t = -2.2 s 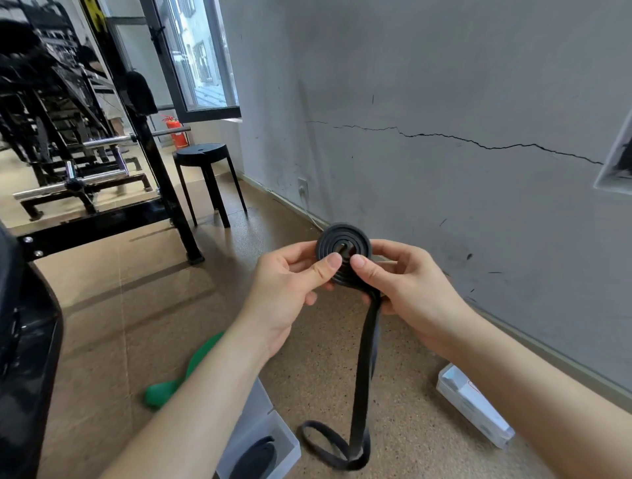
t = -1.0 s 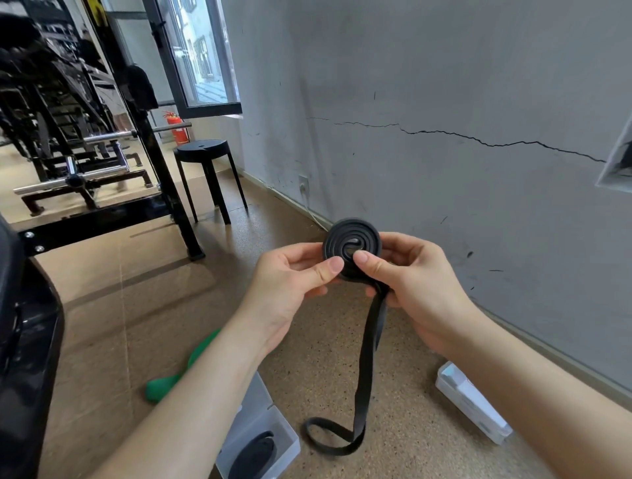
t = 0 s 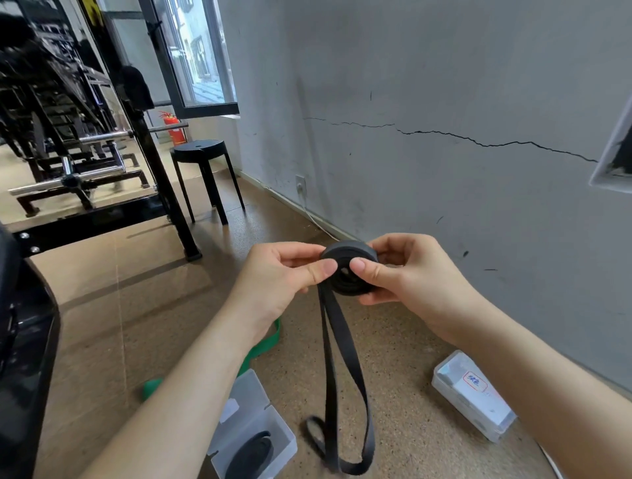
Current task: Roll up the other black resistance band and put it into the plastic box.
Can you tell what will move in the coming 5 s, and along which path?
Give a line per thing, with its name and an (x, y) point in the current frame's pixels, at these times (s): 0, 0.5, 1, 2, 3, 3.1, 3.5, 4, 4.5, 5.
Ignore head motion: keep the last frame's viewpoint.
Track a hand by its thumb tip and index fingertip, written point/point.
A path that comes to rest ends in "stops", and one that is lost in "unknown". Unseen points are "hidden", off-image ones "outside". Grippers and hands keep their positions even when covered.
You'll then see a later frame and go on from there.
black resistance band: (348, 269) (341, 261) (346, 288) (341, 269) (343, 285) (341, 281) (341, 290) (344, 290) (345, 295) (347, 311)
left hand: (339, 265)/(335, 249) (326, 267)/(327, 242) (337, 293)/(349, 269) (333, 282)/(333, 253) (335, 294)/(343, 267) (332, 286)/(336, 256) (337, 290)/(346, 279) (333, 294)/(339, 268) (333, 298)/(343, 285) (349, 302)/(352, 288)
right hand: (350, 266)/(353, 262) (347, 259)/(348, 262) (337, 295)/(339, 280) (347, 262)/(355, 262) (349, 282)/(354, 269) (349, 278)/(358, 267) (324, 296)/(333, 284) (345, 279)/(354, 268) (330, 305)/(337, 287) (341, 292)/(346, 283)

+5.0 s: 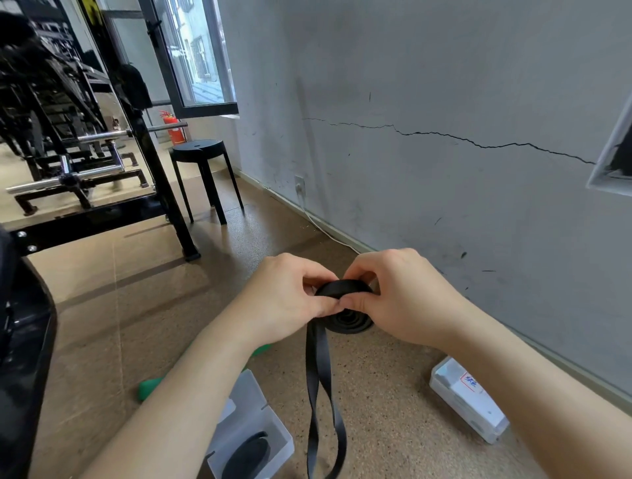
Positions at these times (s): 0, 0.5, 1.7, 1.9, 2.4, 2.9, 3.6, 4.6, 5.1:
black resistance band: (344, 312) (342, 292) (351, 315) (352, 313) (343, 295) (344, 316) (347, 308) (350, 303) (345, 307)
left hand: (345, 303)/(349, 289) (329, 291)/(337, 267) (341, 296)/(348, 288) (340, 306)/(353, 289) (331, 295)/(340, 273) (337, 300)/(343, 291) (330, 309)/(340, 296) (332, 302)/(341, 280) (340, 306)/(334, 285)
right hand: (337, 293)/(342, 283) (349, 273)/(350, 267) (340, 296)/(351, 290) (345, 296)/(352, 289) (344, 281)/(349, 276) (335, 299)/(341, 290) (345, 289)/(346, 285) (353, 281)/(351, 281) (346, 293)/(345, 280)

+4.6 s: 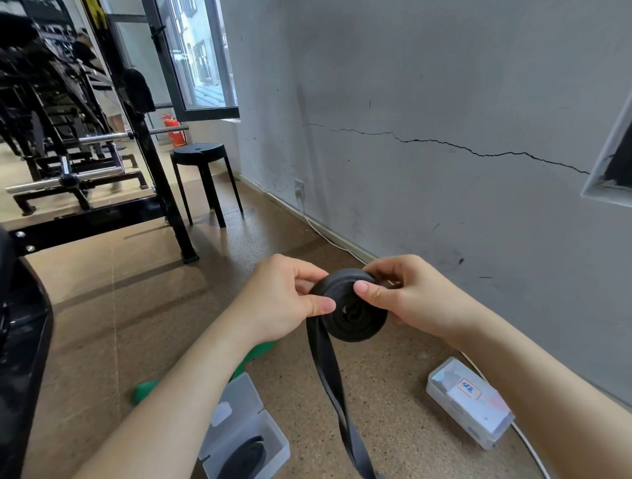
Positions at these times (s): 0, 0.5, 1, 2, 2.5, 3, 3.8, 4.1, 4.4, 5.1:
black resistance band: (349, 306) (344, 310) (339, 309) (346, 283) (342, 300) (342, 303) (342, 305) (339, 298) (345, 326) (341, 326)
left hand: (331, 306)/(340, 284) (338, 310)/(333, 289) (320, 297)/(328, 294) (330, 285)/(333, 256) (336, 300)/(343, 283) (335, 310)/(339, 287) (333, 310)/(339, 285) (331, 302)/(332, 291) (339, 313)/(343, 298) (336, 313)/(335, 299)
right hand: (352, 285)/(349, 285) (345, 297)/(344, 284) (340, 291)/(345, 282) (355, 264)/(360, 264) (337, 307)/(334, 294) (346, 290)/(342, 280) (347, 294)/(348, 282) (330, 300)/(334, 289) (337, 305)/(339, 298) (333, 305)/(329, 295)

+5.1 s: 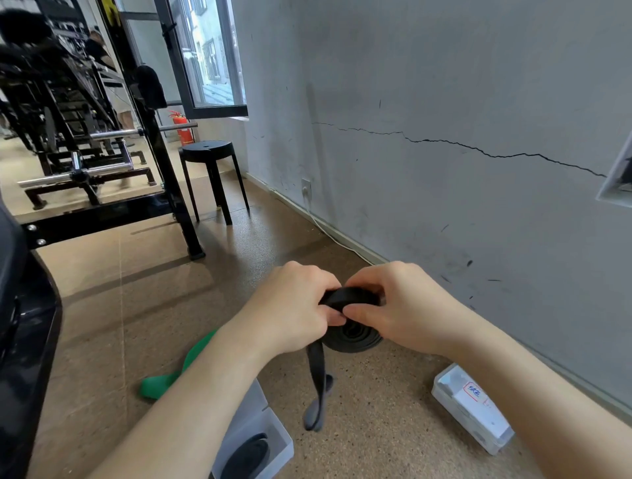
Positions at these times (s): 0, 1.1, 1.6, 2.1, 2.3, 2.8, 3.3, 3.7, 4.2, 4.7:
black resistance band: (352, 326) (350, 322) (357, 311) (348, 311) (347, 324) (347, 314) (350, 320) (353, 314) (365, 313) (359, 306)
left hand: (346, 312)/(345, 299) (346, 309)/(346, 295) (350, 298)/(348, 285) (340, 296)/(341, 290) (342, 305)/(345, 298) (338, 304)/(342, 289) (342, 312)/(350, 292) (340, 305)/(338, 287) (326, 308)/(334, 297) (338, 300)/(344, 285)
right hand: (344, 304)/(340, 294) (344, 301)/(339, 293) (359, 291)/(357, 287) (352, 291)/(350, 284) (335, 304)/(342, 299) (349, 292)/(352, 289) (347, 299)/(347, 295) (353, 295)/(352, 289) (368, 291)/(368, 288) (364, 286)/(363, 280)

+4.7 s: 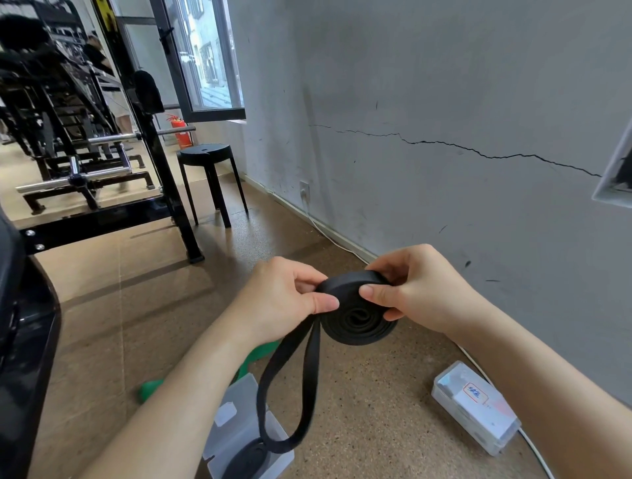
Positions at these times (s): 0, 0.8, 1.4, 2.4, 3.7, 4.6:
black resistance band: (357, 309) (354, 323) (349, 334) (356, 327) (350, 328) (382, 294)
left hand: (335, 303)/(341, 288) (344, 316)/(349, 298) (337, 311)/(338, 304) (351, 311)/(350, 296) (342, 310)/(342, 296) (302, 304)/(307, 294)
right hand: (361, 289)/(360, 283) (347, 305)/(340, 297) (340, 315)/(339, 302) (350, 305)/(344, 302) (345, 303)/(343, 297) (390, 272)/(386, 273)

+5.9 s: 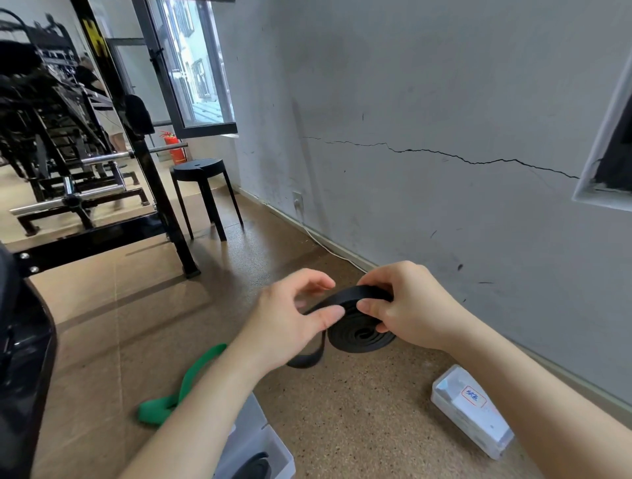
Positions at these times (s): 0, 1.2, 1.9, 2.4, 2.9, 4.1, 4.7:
black resistance band: (359, 322) (348, 319) (341, 341) (344, 320) (346, 316) (339, 341) (340, 338)
left hand: (340, 310)/(337, 289) (337, 300)/(339, 277) (338, 321)/(352, 292) (326, 300)/(329, 278) (329, 314)/(334, 271) (328, 318)/(340, 294) (329, 305)/(337, 290)
right hand: (358, 298)/(352, 292) (350, 295)/(346, 285) (343, 316)/(335, 310) (353, 293)/(352, 287) (358, 284)/(356, 281) (340, 314)/(334, 306) (341, 313)/(339, 306)

